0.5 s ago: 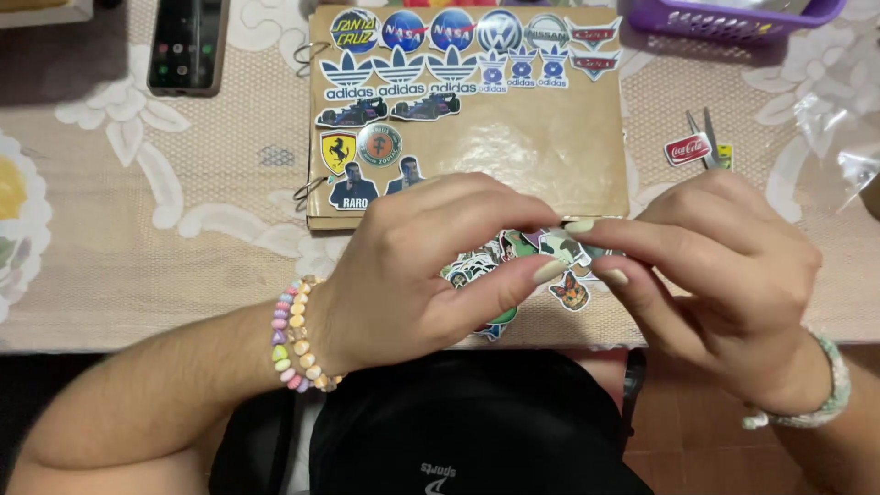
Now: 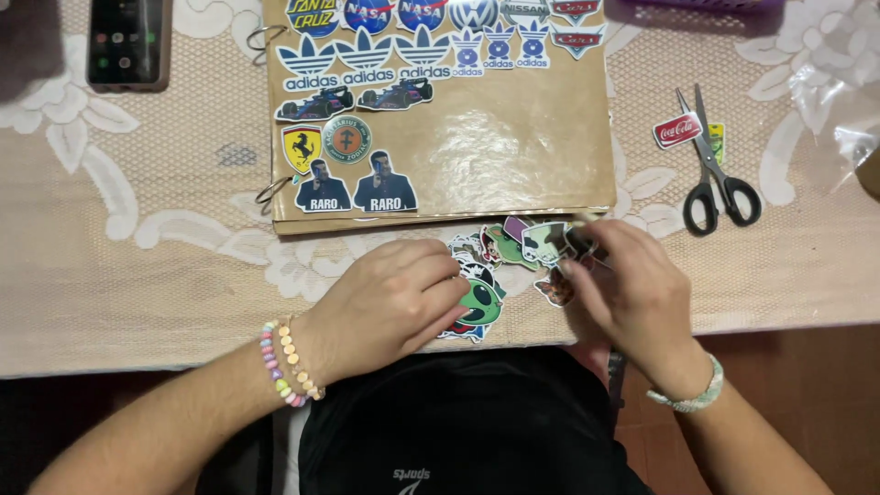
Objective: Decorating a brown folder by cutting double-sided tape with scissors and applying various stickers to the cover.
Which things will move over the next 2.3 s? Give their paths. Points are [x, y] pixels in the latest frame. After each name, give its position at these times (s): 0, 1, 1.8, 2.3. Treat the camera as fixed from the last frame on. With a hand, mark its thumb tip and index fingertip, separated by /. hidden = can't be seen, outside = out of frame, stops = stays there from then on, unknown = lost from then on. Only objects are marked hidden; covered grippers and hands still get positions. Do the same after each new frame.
cow-print sticker: [546, 243] [668, 198] stops
pile of stickers with green alien on top: [472, 296] [467, 296] [467, 296] [503, 285]
left hand: [469, 307]/[453, 294] [432, 273]/[432, 258] [432, 352]/[439, 305] [478, 377]/[508, 291]
right hand: [563, 263]/[583, 221] [673, 200]/[694, 172] [562, 323]/[560, 273] [545, 337]/[542, 290]

